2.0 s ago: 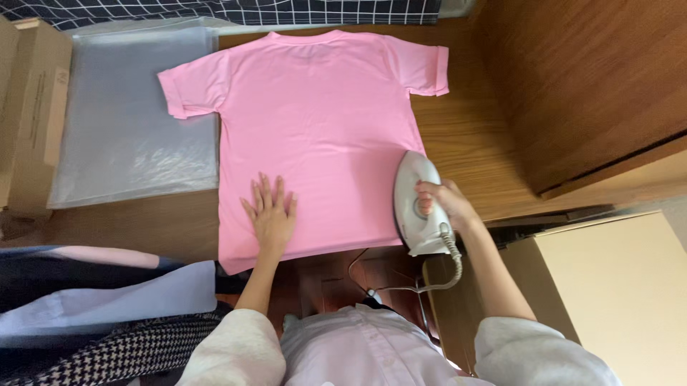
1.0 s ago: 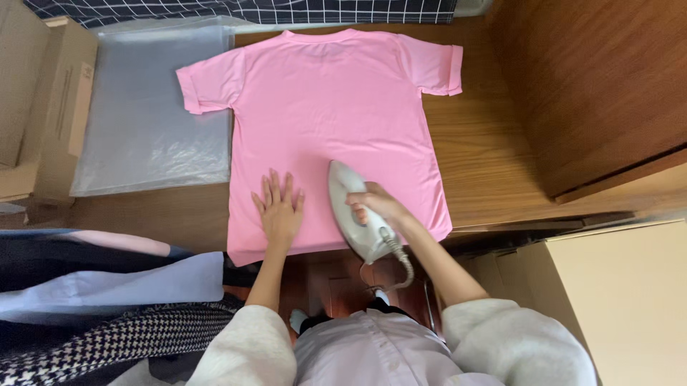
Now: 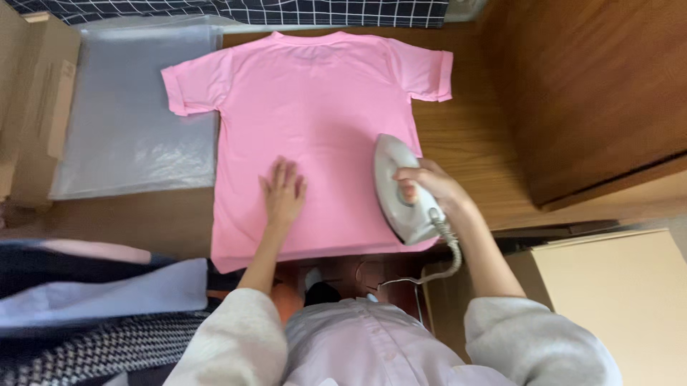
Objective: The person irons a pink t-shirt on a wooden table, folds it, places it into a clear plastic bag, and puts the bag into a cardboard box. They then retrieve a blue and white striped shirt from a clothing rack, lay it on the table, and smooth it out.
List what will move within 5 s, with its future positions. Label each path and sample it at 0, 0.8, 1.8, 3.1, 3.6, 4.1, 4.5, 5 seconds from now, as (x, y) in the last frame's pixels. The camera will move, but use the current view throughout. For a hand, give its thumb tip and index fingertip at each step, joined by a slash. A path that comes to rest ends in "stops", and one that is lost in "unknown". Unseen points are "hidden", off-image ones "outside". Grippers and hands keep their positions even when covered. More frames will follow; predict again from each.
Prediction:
white electric iron: (405, 191) (344, 137) (304, 104) (335, 61) (359, 52) (325, 104) (385, 109) (321, 148)
left hand: (303, 182)/(295, 165) (285, 132)/(277, 116) (278, 90)/(277, 79) (302, 58)/(301, 46) (302, 58)/(301, 49) (286, 103)/(283, 90) (286, 106)/(284, 92) (279, 145)/(278, 126)
right hand: (394, 177)/(397, 173) (336, 123)/(341, 122) (290, 88)/(298, 89) (326, 44)/(334, 45) (353, 30)/(362, 36) (313, 87)/(321, 90) (383, 87)/(390, 91) (307, 132)/(316, 129)

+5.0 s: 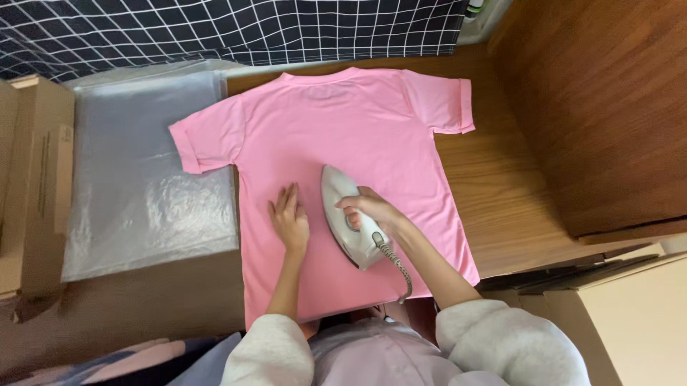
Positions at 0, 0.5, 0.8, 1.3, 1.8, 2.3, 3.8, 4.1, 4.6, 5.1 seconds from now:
white electric iron: (352, 218) (441, 219) (403, 246) (425, 282) (516, 288) (519, 227) (480, 93) (454, 95) (466, 91) (484, 92)
left hand: (299, 204)/(296, 185) (295, 207)/(292, 188) (308, 224)/(303, 205) (317, 256)/(310, 235) (315, 252)/(307, 233) (379, 212)/(373, 196) (405, 94)/(399, 81) (405, 93)/(399, 80) (403, 94)/(398, 80) (399, 103)/(395, 89)
right hand: (337, 205)/(343, 196) (437, 200)/(446, 203) (387, 243)/(392, 232) (414, 273)/(412, 263) (501, 271)/(505, 262) (502, 209)/(509, 202) (466, 75)/(473, 74) (443, 78)/(446, 78) (452, 73)/(461, 72) (468, 78)/(474, 78)

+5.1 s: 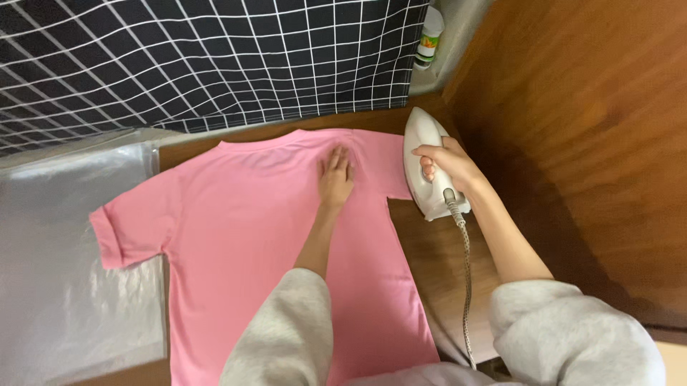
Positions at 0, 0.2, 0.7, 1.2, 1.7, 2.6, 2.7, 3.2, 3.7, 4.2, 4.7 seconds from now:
white electric iron: (433, 166) (429, 210) (454, 299) (393, 376) outside outside outside outside outside (263, 369) (322, 302)
left hand: (351, 165)/(346, 149) (354, 174)/(353, 168) (468, 280)/(465, 284) (423, 351)/(413, 346) (331, 359)/(324, 358) outside outside outside outside (283, 343)/(281, 334) (339, 275)/(334, 269)
right hand: (413, 152)/(421, 149) (413, 189)/(421, 186) (457, 275)/(434, 289) (410, 322)/(405, 313) (384, 328)/(379, 303) (335, 347)/(336, 334) (337, 345)/(332, 328) (334, 348)/(327, 328) (339, 337)/(337, 321) (360, 295)/(351, 281) (373, 249)/(367, 229)

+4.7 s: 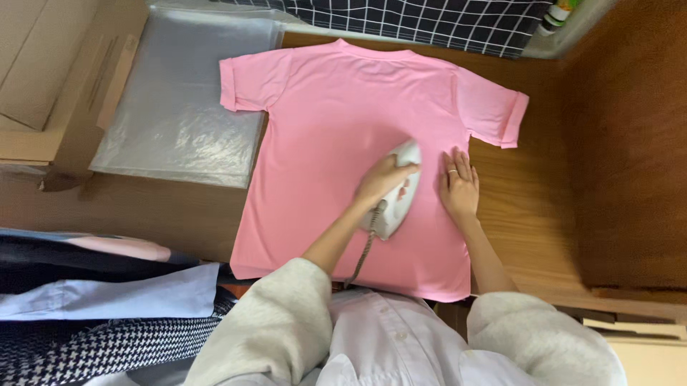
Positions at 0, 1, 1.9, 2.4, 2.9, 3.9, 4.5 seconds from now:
white electric iron: (391, 190) (412, 181) (265, 192) (340, 149) (393, 131) (402, 99) (337, 82)
left hand: (418, 167)/(410, 169) (438, 159)/(428, 160) (275, 163)/(271, 171) (360, 119)/(354, 122) (414, 104)/(407, 110) (422, 81)/(415, 87) (346, 50)/(339, 61)
right hand: (443, 175)/(445, 155) (475, 179)/(469, 166) (462, 199)/(455, 187) (444, 155)/(437, 140) (431, 119)/(435, 103) (432, 92)/(431, 76) (424, 89)/(431, 71)

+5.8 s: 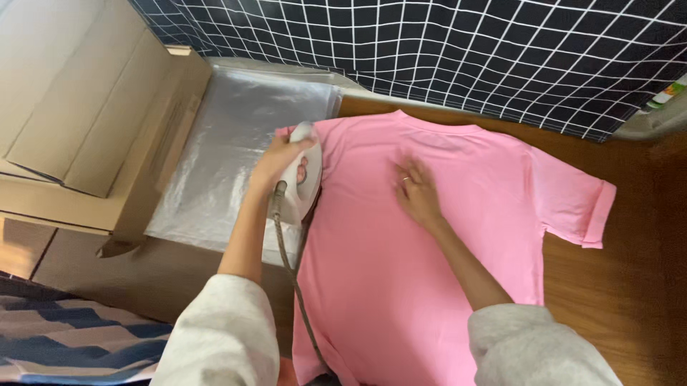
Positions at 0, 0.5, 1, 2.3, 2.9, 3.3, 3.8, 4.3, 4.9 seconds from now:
white electric iron: (297, 174) (307, 157) (274, 152) outside outside outside stops
pink t-shirt: (424, 244) (424, 244) (424, 244) (424, 244) (424, 244) (424, 244) (410, 253) (412, 262) (417, 233)
left hand: (314, 135)/(308, 132) (323, 134)/(319, 132) (297, 126)/(292, 129) (304, 329)/(314, 329) (310, 378)/(321, 377) (302, 360)/(307, 355) (285, 335)/(253, 328) (276, 338)/(273, 337) (279, 270)/(285, 269)
right hand: (394, 186)/(396, 171) (366, 187)/(364, 168) (366, 188)/(364, 169) outside outside outside outside outside (549, 331)/(549, 318)

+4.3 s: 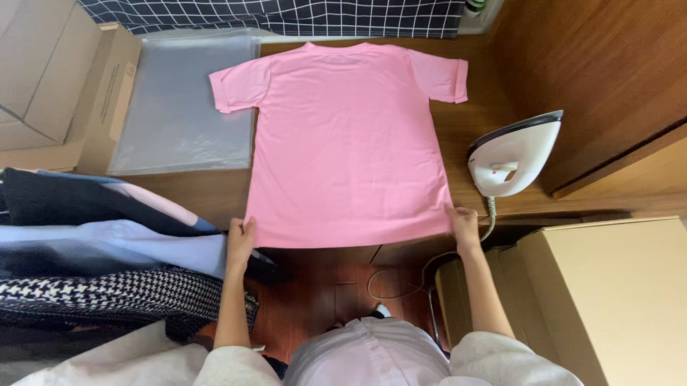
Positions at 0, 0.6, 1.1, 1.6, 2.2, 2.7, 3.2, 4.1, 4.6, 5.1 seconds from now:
pink t-shirt: (346, 143) (344, 121) (344, 113) (344, 112) (342, 107) (342, 107) (342, 107) (349, 126) (350, 113) (354, 105)
left hand: (249, 218)/(247, 225) (239, 162)/(243, 163) (240, 104)/(239, 107) (250, 107)/(248, 106) (329, 113)/(326, 103) (282, 121)/(272, 108) (322, 145)/(318, 126) (225, 112)/(199, 112) (249, 83)/(235, 75) (271, 114)/(266, 119)
right hand: (446, 206)/(446, 213) (449, 158)/(448, 151) (441, 108)/(438, 107) (432, 98)/(434, 100) (372, 119)/(377, 107) (407, 116)/(417, 98) (378, 136)/(382, 114) (366, 118)/(374, 99) (296, 66)/(303, 62) (294, 74)/(303, 72)

